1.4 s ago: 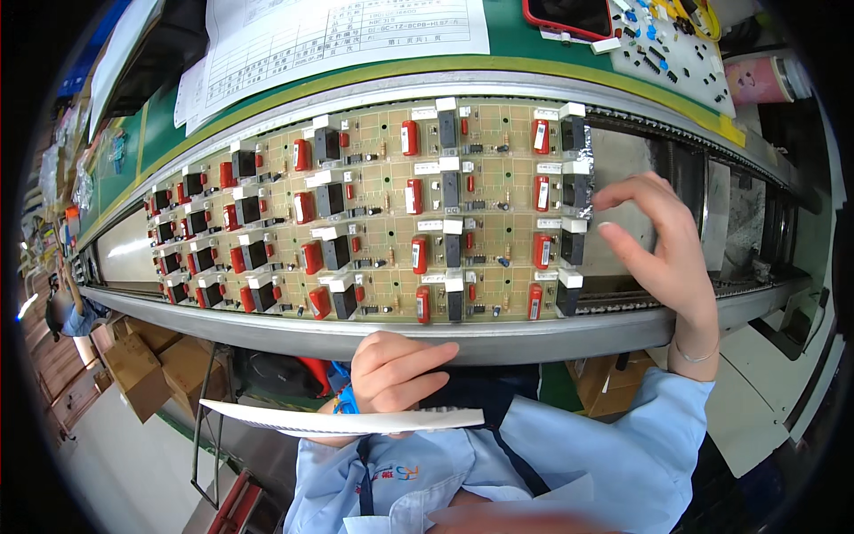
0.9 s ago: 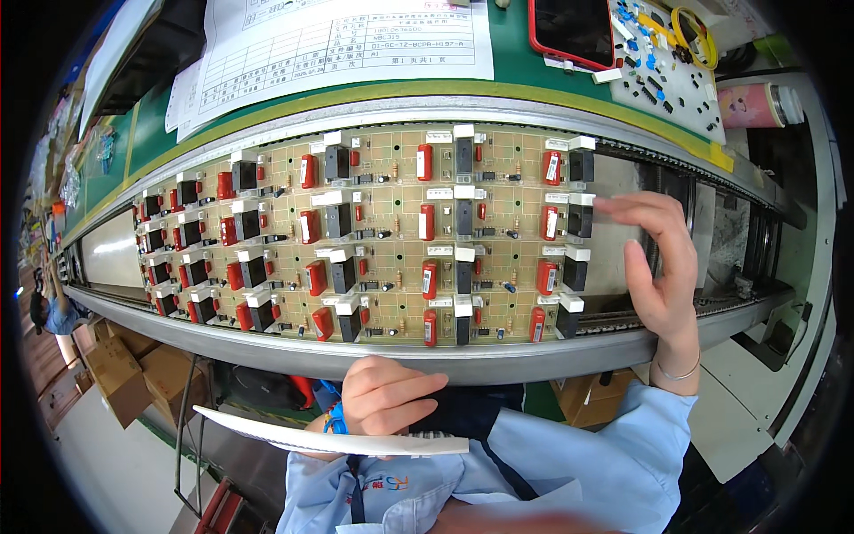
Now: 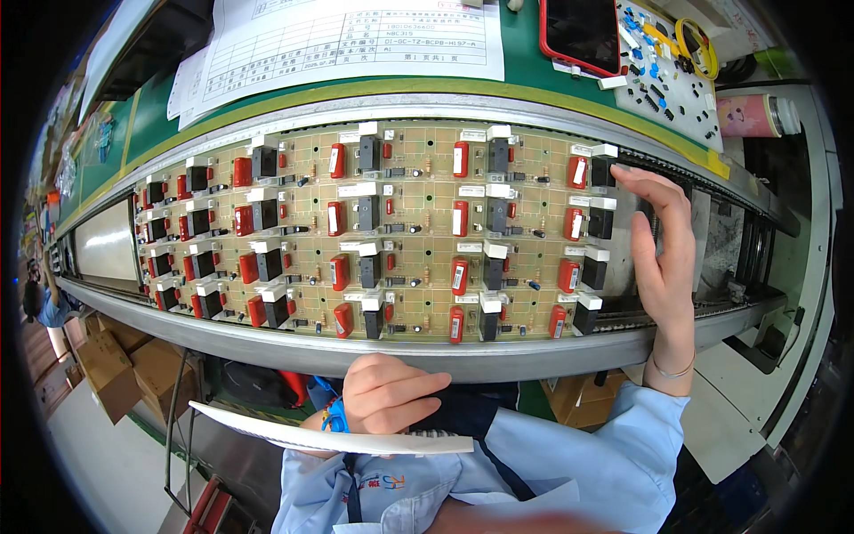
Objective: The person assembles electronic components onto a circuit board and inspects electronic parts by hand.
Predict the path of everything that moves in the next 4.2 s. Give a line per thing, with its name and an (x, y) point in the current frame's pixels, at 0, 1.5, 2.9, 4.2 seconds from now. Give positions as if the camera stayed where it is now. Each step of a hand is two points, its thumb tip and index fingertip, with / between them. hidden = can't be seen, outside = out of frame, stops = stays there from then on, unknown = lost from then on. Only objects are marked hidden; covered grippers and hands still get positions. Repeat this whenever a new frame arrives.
white barcode label sheet: (331, 438) (367, 469) (311, 470) (275, 464)
left hand: (431, 406)/(434, 399) (459, 457)/(471, 415) (380, 469)/(411, 423) (331, 470)/(363, 429)
right hand: (638, 220)/(631, 187) (657, 277)/(638, 264) (631, 317)/(624, 307) (582, 307)/(589, 296)

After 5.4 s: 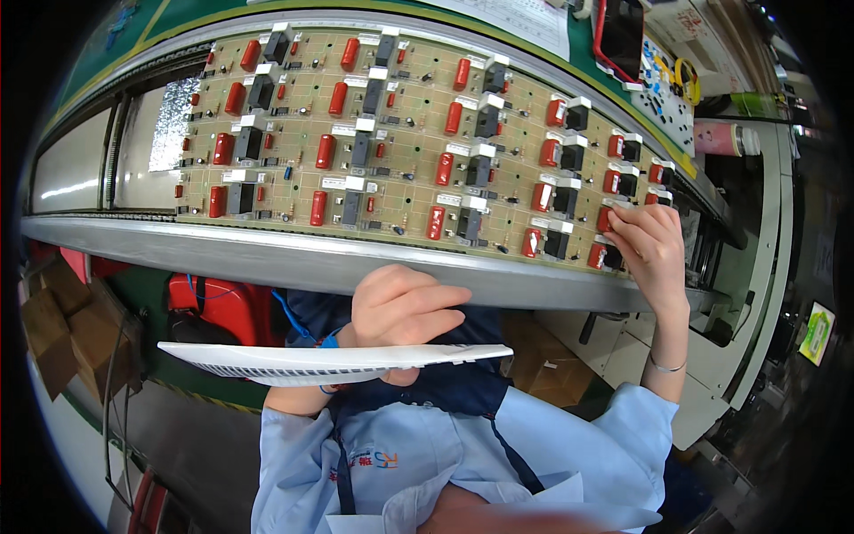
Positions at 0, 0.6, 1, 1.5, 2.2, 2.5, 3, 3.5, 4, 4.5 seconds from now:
white barcode label sheet: (334, 363) (323, 366) (313, 358) (279, 337) (248, 338) (235, 340) (240, 325) (238, 311) (231, 312) (222, 304)
circuit board panel with red capacitors and black relays: (611, 198) (611, 198) (611, 198) (610, 195) (629, 201) (636, 206) (671, 228) (679, 230) stops
left hand: (426, 362)/(454, 310) (431, 356)/(447, 320) (406, 351)/(427, 306) (359, 332)/(403, 278) (351, 314)/(367, 287) (330, 309)/(346, 288) (329, 293)/(343, 278) (320, 276)/(329, 250) (325, 280)/(334, 259) (307, 273)/(316, 255)
right hand: (614, 234)/(618, 218) (618, 236)/(618, 215) (610, 232)/(613, 216) (614, 232)/(616, 217) (532, 188)/(518, 171) (504, 178)/(496, 164) (553, 193)/(552, 178) (582, 201)/(589, 185) (602, 209)/(606, 187) (604, 206)/(611, 192)

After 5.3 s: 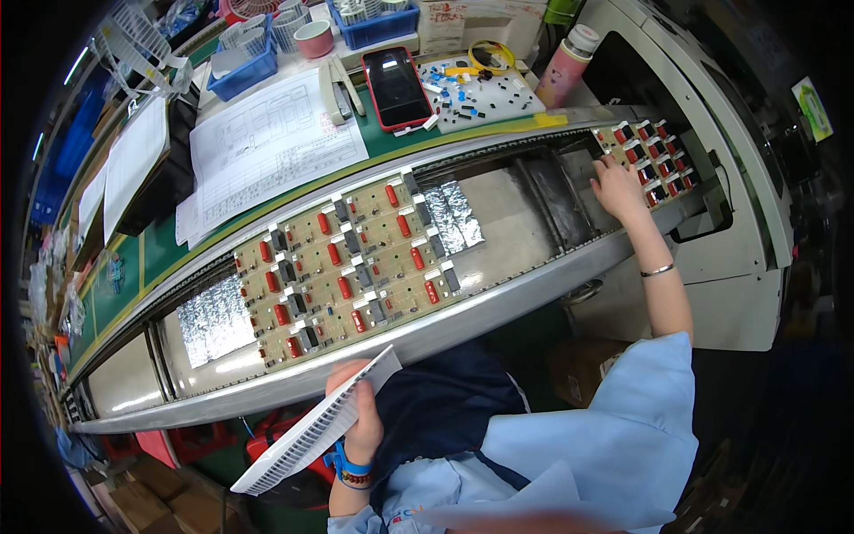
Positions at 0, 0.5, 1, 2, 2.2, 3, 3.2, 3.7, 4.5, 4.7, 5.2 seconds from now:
white barcode label sheet: (320, 430) (319, 426) (333, 426) (373, 387) (384, 379) (367, 382) (367, 367) (363, 381) (351, 398) (347, 401) (333, 392)
circuit board panel with red capacitors and black relays: (651, 163) (679, 155) (665, 165) (665, 165) (665, 165) hidden hidden hidden hidden hidden hidden
left hand: (365, 382)/(360, 365) (363, 380)/(360, 366) (391, 372)/(390, 347) (430, 345)/(422, 329) (436, 333)/(426, 319) (429, 333)/(421, 326) (426, 333)/(420, 318) (427, 333)/(424, 322) (421, 340)/(413, 339) (415, 343)/(409, 342) (408, 352)/(385, 341)
right hand: (595, 181)/(600, 169) (630, 166)/(635, 153) (548, 170)/(535, 164) (463, 240)/(442, 237) (468, 225)/(449, 222) (452, 324)/(460, 315) (452, 325)/(459, 317) (454, 328)/(458, 320) (447, 285)/(433, 278) (437, 281)/(425, 278) (423, 234)/(416, 226)

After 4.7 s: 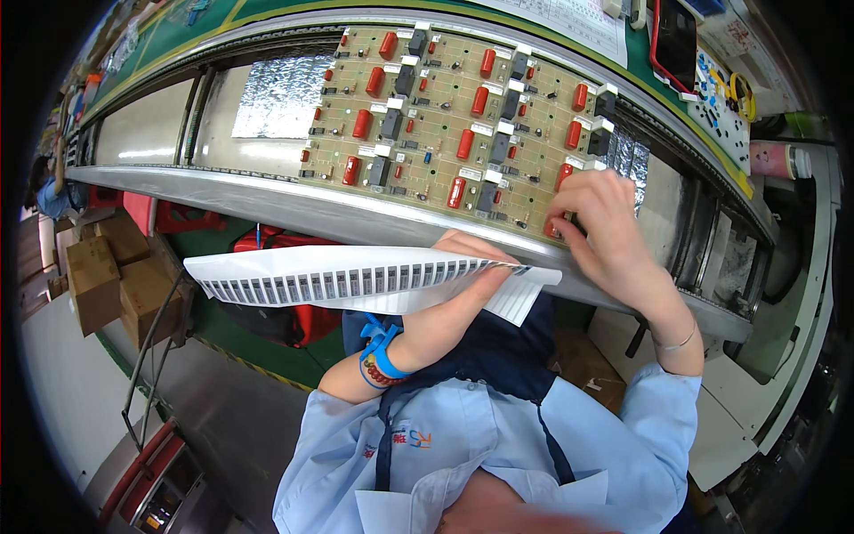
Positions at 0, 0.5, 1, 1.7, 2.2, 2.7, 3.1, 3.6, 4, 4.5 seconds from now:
white barcode label sheet: (374, 279) (364, 259) (365, 255) (362, 256) (356, 230) (327, 226) (317, 228) (314, 230) (314, 226) (309, 236)
left hand: (500, 268)/(496, 263) (486, 274)/(473, 244) (477, 254)/(472, 237) (451, 240)/(441, 230) (441, 246)/(430, 221) (399, 219)/(390, 200) (403, 216)/(396, 205) (382, 217)/(377, 207) (391, 233)/(378, 211) (367, 245)/(359, 220)
right hand: (568, 220)/(564, 207) (589, 161)/(591, 147) (558, 191)/(560, 171) (605, 102)/(603, 89) (551, 68)/(551, 51) (481, 94)/(479, 74) (438, 221)/(429, 201) (498, 97)/(490, 79) (490, 149)/(486, 129) (492, 190)/(491, 172)

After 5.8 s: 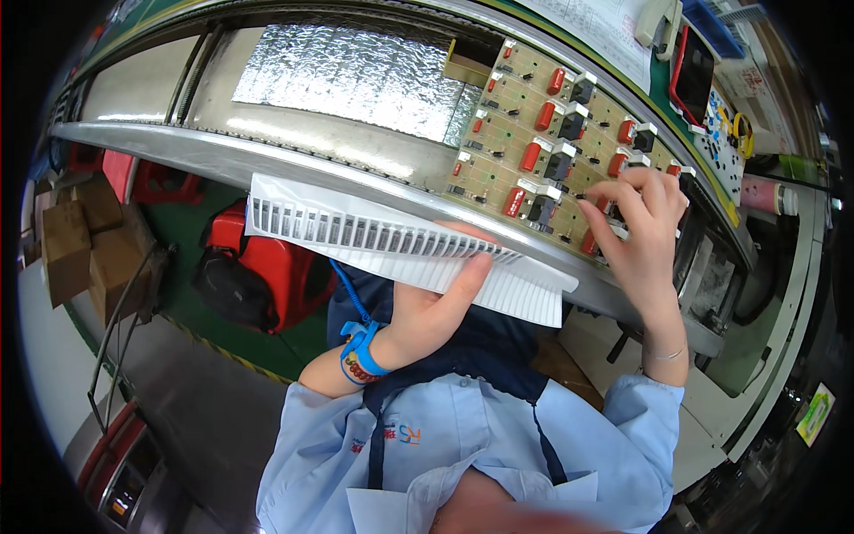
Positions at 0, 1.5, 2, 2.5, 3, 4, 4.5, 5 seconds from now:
white barcode label sheet: (411, 248) (408, 250) (412, 237) (417, 228) (420, 250) (429, 250) (428, 252) (437, 251)
circuit board panel with red capacitors and black relays: (610, 182) (610, 182) (610, 182) (610, 182) (610, 182) (610, 182) (610, 182) (624, 206)
left hand: (487, 267)/(490, 240) (487, 256)/(484, 245) (480, 253)/(474, 229) (484, 239)/(480, 217) (498, 242)/(493, 227) (487, 240)/(477, 232) (481, 242)/(470, 233) (470, 253)/(470, 240)
right hand: (590, 213)/(599, 197) (558, 171)/(560, 156) (578, 137)/(581, 126) (529, 240)/(534, 217) (529, 245)/(533, 229) (615, 121)/(617, 110) (632, 138)/(636, 119) (710, 240)/(706, 227)

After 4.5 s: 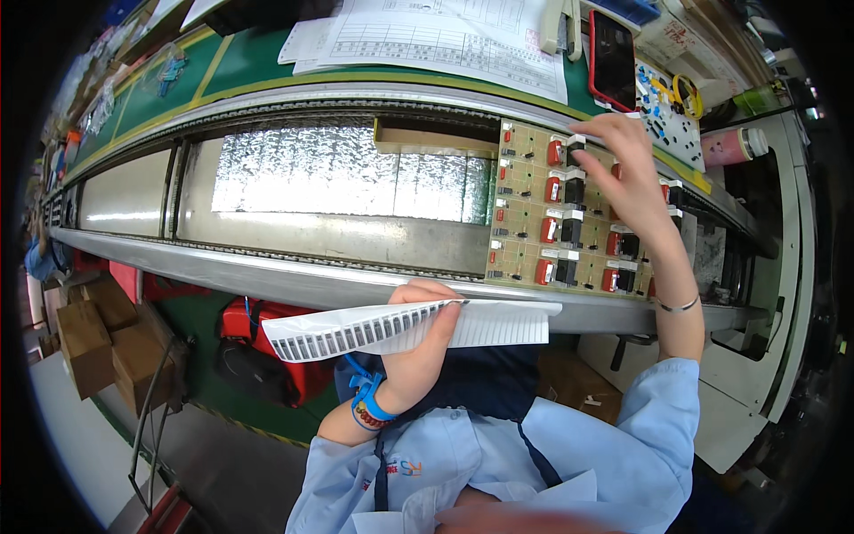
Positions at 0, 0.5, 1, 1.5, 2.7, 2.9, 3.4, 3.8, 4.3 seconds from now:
white barcode label sheet: (407, 327) (415, 324) (411, 321) (381, 323) (299, 278) (303, 280) (321, 292) (357, 283) (349, 241)
circuit board panel with red capacitors and black relays: (615, 224) (601, 221) (602, 216) (554, 208) (560, 201) (564, 205) (556, 206) (547, 209) (537, 214)
left hand: (455, 307)/(442, 301) (447, 319)/(444, 308) (442, 322)/(443, 309) (404, 319)/(410, 307) (363, 300)/(374, 284) (369, 306)/(377, 295) (398, 317)/(405, 306) (432, 324)/(429, 317) (407, 276)/(414, 274)
right hand: (585, 157)/(583, 135) (700, 224)/(693, 211) (680, 233)/(673, 227) (655, 223)/(648, 218) (645, 203)/(635, 201) (649, 203)/(639, 196) (647, 205)/(638, 203) (643, 208)/(640, 209) (642, 212)/(641, 212)

